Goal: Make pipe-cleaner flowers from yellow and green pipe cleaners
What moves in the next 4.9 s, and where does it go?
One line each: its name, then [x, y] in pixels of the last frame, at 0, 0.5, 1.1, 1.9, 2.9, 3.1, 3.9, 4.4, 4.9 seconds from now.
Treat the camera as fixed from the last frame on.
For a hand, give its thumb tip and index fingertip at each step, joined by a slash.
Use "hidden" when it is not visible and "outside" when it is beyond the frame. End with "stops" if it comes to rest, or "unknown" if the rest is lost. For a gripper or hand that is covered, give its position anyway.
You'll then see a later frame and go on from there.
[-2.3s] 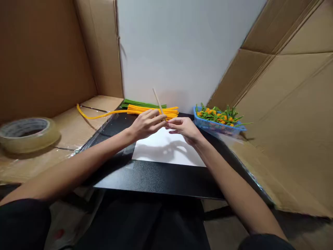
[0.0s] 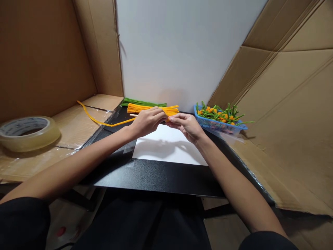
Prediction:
thin wooden stick: [149, 117] [150, 119] [149, 119] [147, 119] [148, 118] [146, 120] [146, 130] [147, 119] [149, 123]
yellow pipe cleaner: [120, 124] [120, 126] [119, 118] [119, 116] [119, 116] [119, 117] [110, 125] [118, 111] [117, 114]
left hand: [163, 117]/[166, 120] [166, 119]/[165, 120] [164, 116]/[163, 120] [165, 124]/[161, 123] [166, 121]/[162, 121] [166, 124]/[162, 124] [167, 124]/[162, 133] [164, 121]/[161, 123] [164, 125]/[164, 124]
right hand: [169, 118]/[170, 119] [167, 122]/[167, 118] [171, 112]/[169, 119] [164, 121]/[166, 125] [167, 121]/[167, 120] [165, 125]/[166, 121] [166, 126]/[166, 126] [169, 115]/[167, 123] [166, 122]/[167, 123]

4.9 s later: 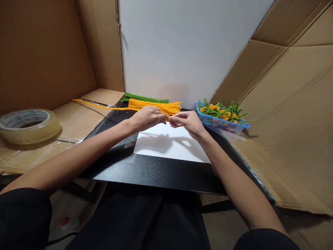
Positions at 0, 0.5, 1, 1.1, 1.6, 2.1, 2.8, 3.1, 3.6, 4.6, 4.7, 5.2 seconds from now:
thin wooden stick: [151, 119] [151, 126] [151, 115] [151, 114] [151, 118] [151, 123] [152, 118] [153, 122] [153, 128] [150, 117] [150, 116] [149, 119]
yellow pipe cleaner: [119, 109] [118, 117] [118, 108] [118, 101] [115, 110] [110, 120] [118, 104] [117, 108] [115, 121] [123, 111] [126, 112] [121, 117]
left hand: [166, 122]/[166, 121] [169, 120]/[165, 123] [167, 115]/[164, 117] [168, 117]/[165, 119] [166, 120]/[164, 120] [166, 122]/[160, 127] [162, 120]/[161, 121] [163, 123]/[158, 124] [162, 126]/[164, 128] [167, 114]/[160, 120] [167, 114]/[161, 119] [166, 115]/[159, 123]
right hand: [169, 118]/[170, 120] [169, 121]/[169, 118] [172, 117]/[170, 114] [171, 118]/[170, 115] [168, 120]/[167, 117] [167, 124]/[165, 124] [169, 117]/[170, 122] [166, 122]/[168, 123] [170, 124]/[171, 122] [165, 121]/[168, 123] stops

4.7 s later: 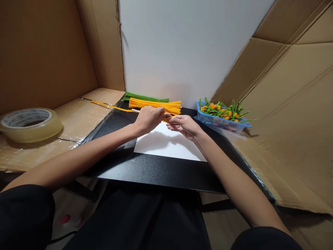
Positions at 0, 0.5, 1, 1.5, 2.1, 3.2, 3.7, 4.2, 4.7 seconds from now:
yellow pipe cleaner: [126, 110] [122, 116] [118, 117] [121, 121] [123, 115] [123, 121] [123, 121] [121, 116] [114, 119]
left hand: [168, 113]/[161, 118] [166, 114]/[159, 122] [164, 117]/[159, 124] [163, 114]/[160, 119] [165, 117]/[162, 119] [162, 116]/[160, 122] [161, 117]/[159, 123] [162, 116]/[160, 121] [165, 122]/[160, 126]
right hand: [166, 119]/[168, 121] [164, 121]/[167, 121] [167, 121]/[165, 122] [168, 116]/[169, 113] [169, 118]/[170, 118] [169, 118]/[170, 118] [168, 119]/[169, 119] [168, 119]/[170, 119] [166, 125]/[167, 124]

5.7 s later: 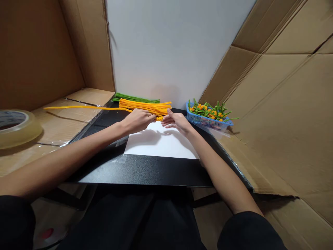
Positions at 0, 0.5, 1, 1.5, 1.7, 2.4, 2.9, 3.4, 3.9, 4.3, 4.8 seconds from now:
thin wooden stick: [144, 117] [143, 125] [142, 129] [145, 123] [145, 124] [145, 126] [145, 123] [145, 122] [144, 121] [144, 123] [145, 124]
yellow pipe cleaner: [102, 108] [103, 112] [102, 124] [107, 113] [107, 112] [104, 122] [105, 126] [108, 116] [107, 121] [106, 125] [94, 127]
left hand: [152, 120]/[152, 121] [149, 125]/[149, 127] [158, 126]/[155, 132] [150, 123]/[149, 126] [151, 125]/[150, 127] [154, 126]/[156, 129] [157, 124]/[157, 126] [153, 124]/[154, 123] [154, 118]/[154, 120] [157, 122]/[153, 122] [158, 120]/[155, 116]
right hand: [164, 108]/[162, 119] [155, 126]/[157, 127] [159, 126]/[161, 123] [160, 118]/[159, 128] [159, 123]/[159, 128] [157, 124]/[160, 127] [158, 123]/[159, 124] [162, 121]/[162, 123] [160, 119]/[161, 122] [155, 121]/[158, 121] [159, 120]/[159, 120]

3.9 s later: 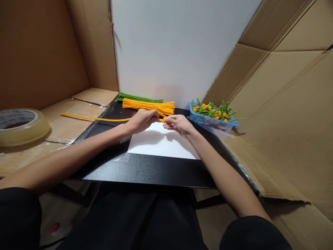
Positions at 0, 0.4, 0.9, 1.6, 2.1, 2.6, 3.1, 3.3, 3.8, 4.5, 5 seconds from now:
thin wooden stick: [147, 120] [147, 122] [148, 123] [150, 108] [155, 110] [153, 119] [151, 104] [154, 104] [156, 114] [151, 118] [155, 109]
yellow pipe cleaner: [111, 120] [110, 124] [98, 126] [95, 130] [113, 126] [114, 114] [101, 124] [117, 124] [121, 113] [113, 118] [126, 118]
left hand: [157, 118]/[157, 120] [160, 122]/[156, 121] [161, 120]/[158, 116] [160, 111]/[163, 109] [160, 118]/[156, 124] [156, 114]/[155, 117] [160, 108]/[159, 118] [162, 116]/[159, 122] [157, 115]/[152, 118] [162, 112]/[157, 115] [159, 116]/[155, 122]
right hand: [163, 118]/[164, 121] [158, 120]/[161, 121] [162, 120]/[162, 119] [165, 109]/[167, 108] [166, 112]/[165, 110] [165, 119]/[162, 118] [168, 113]/[167, 108] [168, 109]/[167, 107] [168, 115]/[164, 113] [169, 118]/[167, 115] [171, 111]/[167, 109]

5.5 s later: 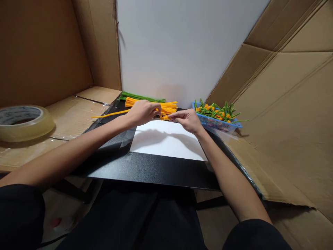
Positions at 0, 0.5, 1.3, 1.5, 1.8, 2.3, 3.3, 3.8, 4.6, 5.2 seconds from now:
thin wooden stick: [156, 118] [156, 110] [159, 113] [155, 121] [154, 122] [153, 117] [156, 118] [157, 105] [156, 118] [161, 111]
yellow pipe cleaner: [126, 111] [167, 111] [127, 107] [124, 103] [123, 112] [161, 117] [128, 104] [166, 109] [163, 118] [135, 110]
left hand: [159, 111]/[158, 113] [162, 110]/[161, 115] [159, 113]/[154, 115] [159, 113]/[156, 113] [164, 113]/[159, 113] [162, 112]/[156, 113] [159, 111]/[156, 113] [160, 107]/[157, 115] [159, 113]/[155, 116] [158, 117]/[155, 118]
right hand: [170, 118]/[168, 116] [173, 113]/[173, 110] [174, 115]/[169, 114] [172, 118]/[168, 117] [169, 120]/[166, 119] [171, 120]/[168, 117] [169, 117]/[167, 117] [174, 111]/[171, 109] [173, 118]/[171, 117] [175, 111]/[173, 110]

